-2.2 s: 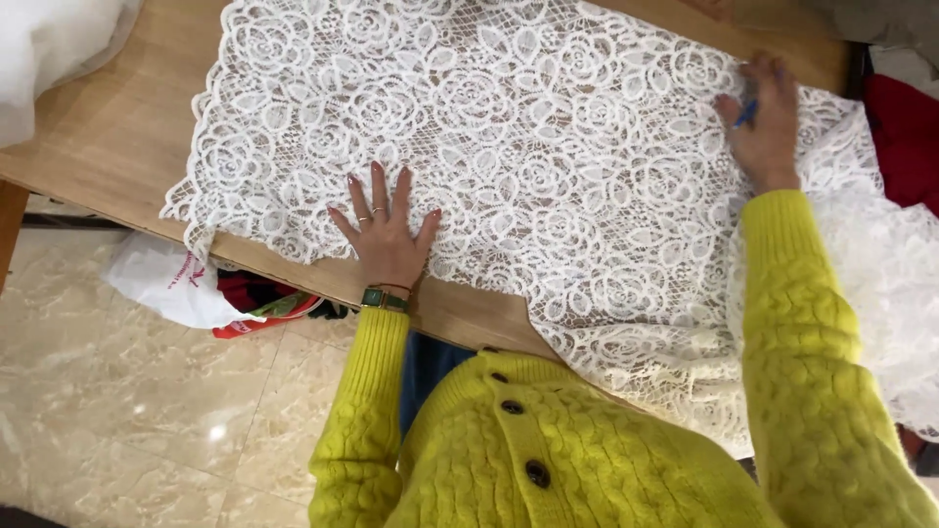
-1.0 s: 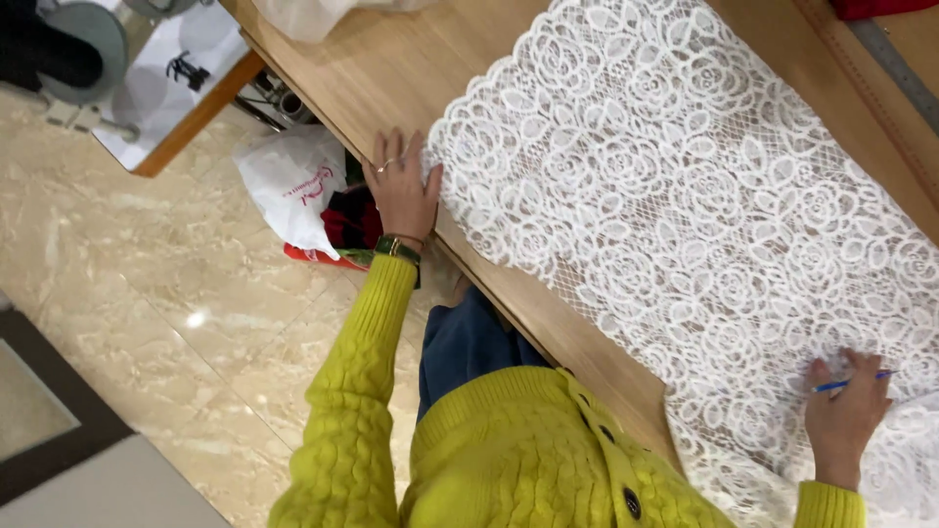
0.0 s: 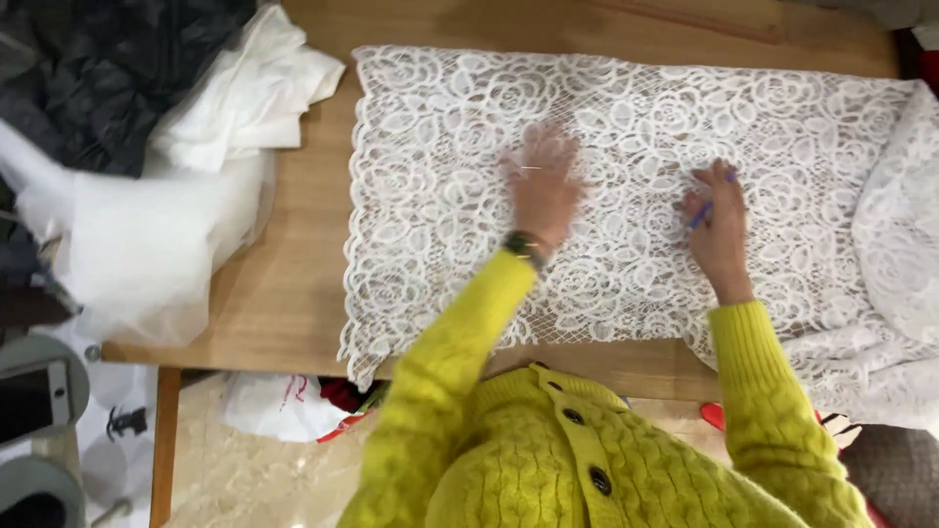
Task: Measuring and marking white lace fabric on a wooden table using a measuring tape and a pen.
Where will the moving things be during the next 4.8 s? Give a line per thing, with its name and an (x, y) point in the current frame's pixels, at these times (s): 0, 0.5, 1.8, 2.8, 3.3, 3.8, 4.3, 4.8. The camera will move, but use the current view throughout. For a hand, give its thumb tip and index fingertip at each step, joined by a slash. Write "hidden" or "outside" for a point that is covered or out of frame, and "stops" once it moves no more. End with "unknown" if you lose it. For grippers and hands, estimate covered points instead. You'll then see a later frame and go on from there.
blue pen: (709, 205) (670, 95) (803, 297) (754, 79) (707, 132) (654, 191) (593, 259) (536, 285)
clear ruler with red markings: (682, 18) (682, 18) (682, 18) (682, 18) (682, 18) (623, 43) (449, 427) (343, 327)
left hand: (582, 171)/(569, 127) (616, 152)/(614, 106) (428, 232)/(401, 195) (517, 343)/(479, 316) (512, 354)/(478, 334) (476, 356)/(447, 344) (429, 420)/(415, 419) (365, 385)/(346, 362)
right hand: (684, 194)/(693, 170) (642, 99)/(647, 77) (780, 289)/(797, 286) (759, 74)/(743, 67) unknown

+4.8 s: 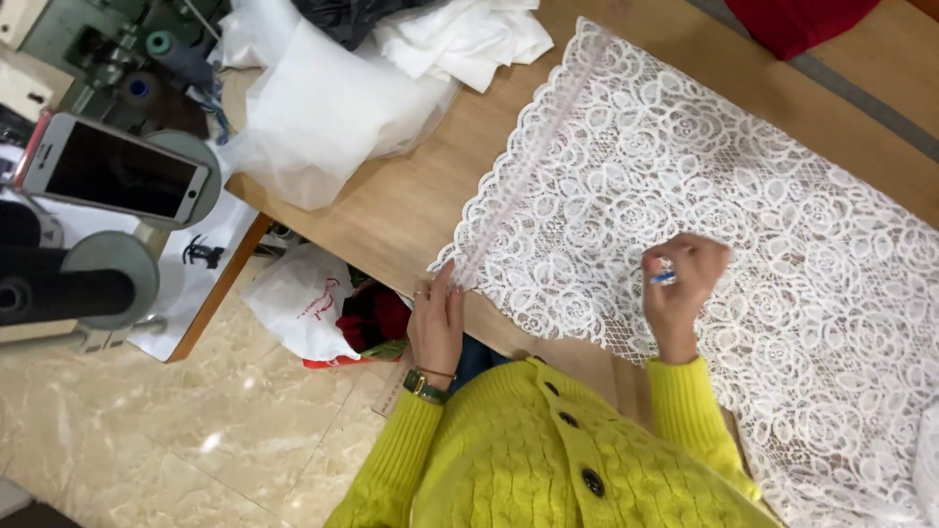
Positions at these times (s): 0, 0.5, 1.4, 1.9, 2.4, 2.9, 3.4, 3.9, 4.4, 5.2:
blue pen: (663, 276) (645, 303) (620, 301) (613, 303) (605, 293) (585, 277) (518, 235) stops
clear ruler with red markings: (491, 220) (495, 200) stops
left hand: (456, 291)/(451, 263) (463, 275)/(460, 244) (466, 266)/(463, 238) (467, 261)/(464, 234) (466, 263)/(464, 239) (469, 268)/(473, 252) (477, 275)/(483, 250) (493, 275)/(482, 247) stops
right hand: (645, 252)/(648, 257) (632, 278)/(631, 286) (606, 280)/(604, 284) (599, 284)/(594, 286) (605, 285)/(588, 280) (603, 258)/(564, 270) (501, 233)/(504, 235) (496, 232)/(502, 236) (491, 236)/(499, 239) (499, 230)/(504, 236)

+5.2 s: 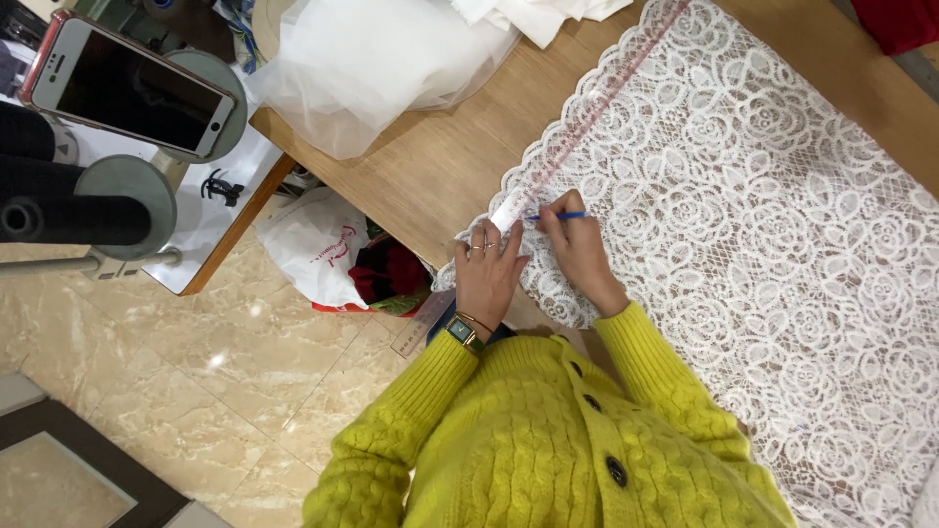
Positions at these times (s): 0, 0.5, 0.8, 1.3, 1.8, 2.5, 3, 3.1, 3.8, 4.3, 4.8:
blue pen: (559, 216) (555, 215) (579, 221) (671, 368) (727, 423) outside (745, 527) outside outside outside (876, 493)
clear ruler with red markings: (543, 176) (542, 175) (542, 176) (532, 185) (622, 202) outside (827, 385) (811, 397) (834, 411) stops
left hand: (525, 254)/(516, 223) (525, 255)/(517, 224) (526, 257)/(517, 225) (450, 282)/(423, 269) (561, 320)/(556, 321) (781, 482)/(788, 462) (739, 455)/(781, 437) (760, 455)/(789, 426) (830, 438)/(856, 391) (827, 435)/(848, 391) (820, 419)/(841, 391)
right hand: (543, 209)/(546, 216) (540, 210)/(545, 216) (562, 215)/(561, 221) (661, 354)/(662, 348) (709, 403)/(696, 389) outside (731, 497)/(736, 523) (735, 496)/(741, 522) (732, 496)/outside (772, 526)/outside (872, 477)/(868, 477)

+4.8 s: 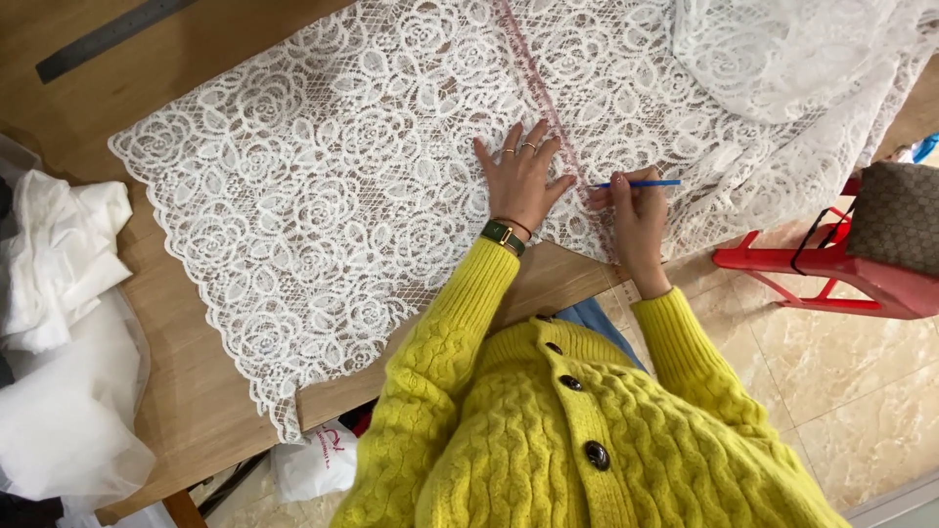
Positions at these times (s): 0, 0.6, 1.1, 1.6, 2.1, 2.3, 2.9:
blue pen: (637, 183) (630, 205) (631, 204) (627, 207) (652, 211) (657, 264) (742, 283)
clear ruler with red markings: (569, 161) (571, 165) (571, 165) (570, 167) (572, 169) (571, 169) (688, 119)
left hand: (572, 176)/(557, 143) (577, 188)/(556, 142) (578, 189)/(557, 143) (580, 194)/(559, 143) (580, 194)/(559, 142) (578, 193)/(559, 140) (570, 262)/(573, 205)
right hand: (621, 178)/(621, 180) (612, 189)/(617, 194) (613, 188)/(619, 194) (614, 190)/(617, 200) (630, 187)/(627, 194) (643, 228)/(631, 228) (721, 248)/(724, 268)

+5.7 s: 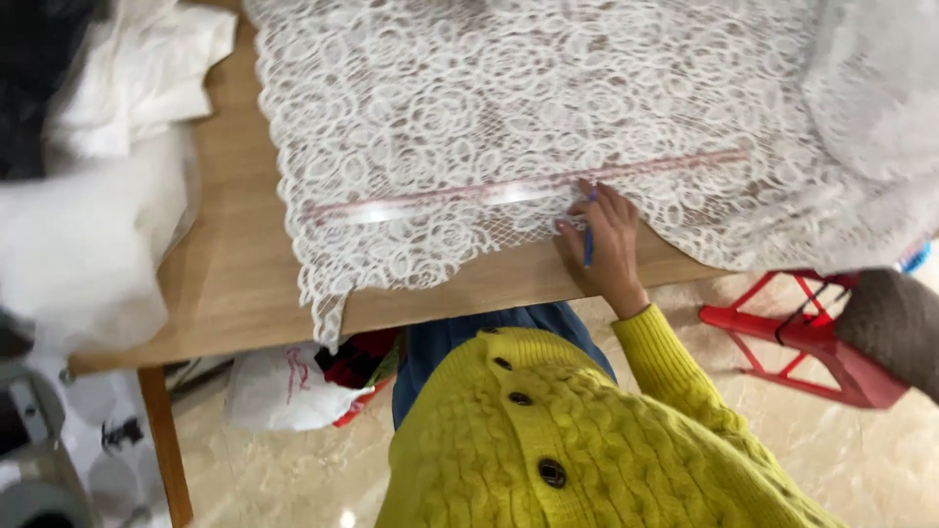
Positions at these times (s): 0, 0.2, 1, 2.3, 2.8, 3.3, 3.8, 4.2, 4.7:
blue pen: (590, 230) (570, 223) (565, 222) (569, 219) (568, 220) (562, 226) stops
right hand: (556, 224)/(572, 216) (537, 217)/(555, 209) (530, 216)/(550, 211) (529, 216)/(550, 210) (528, 218)/(551, 210) (526, 221)/(544, 213) stops

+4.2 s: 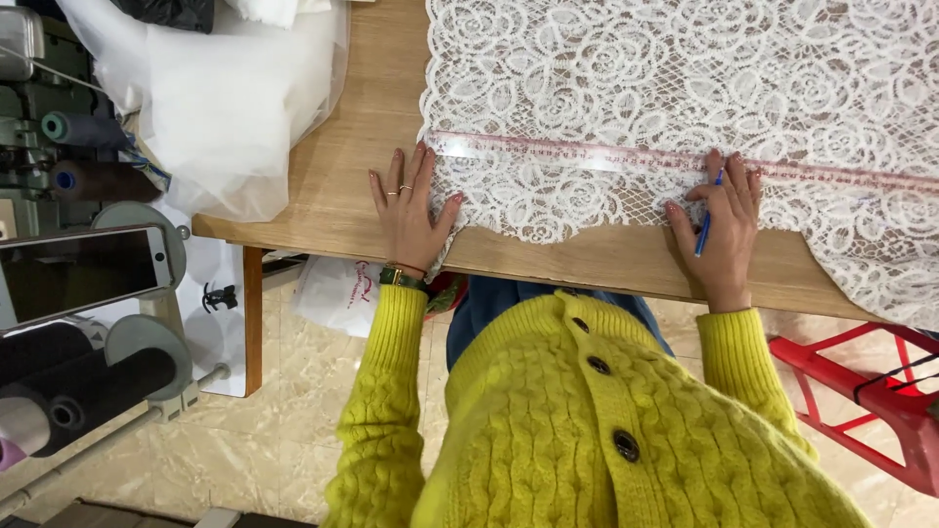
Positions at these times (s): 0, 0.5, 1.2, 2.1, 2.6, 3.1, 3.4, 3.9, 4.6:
right hand: (666, 202)/(686, 201) (663, 204)/(685, 201) (662, 202)/(686, 200) (678, 200)/(693, 200) (684, 202)/(702, 204) (688, 202)/(703, 201) (689, 200)/(703, 199) stops

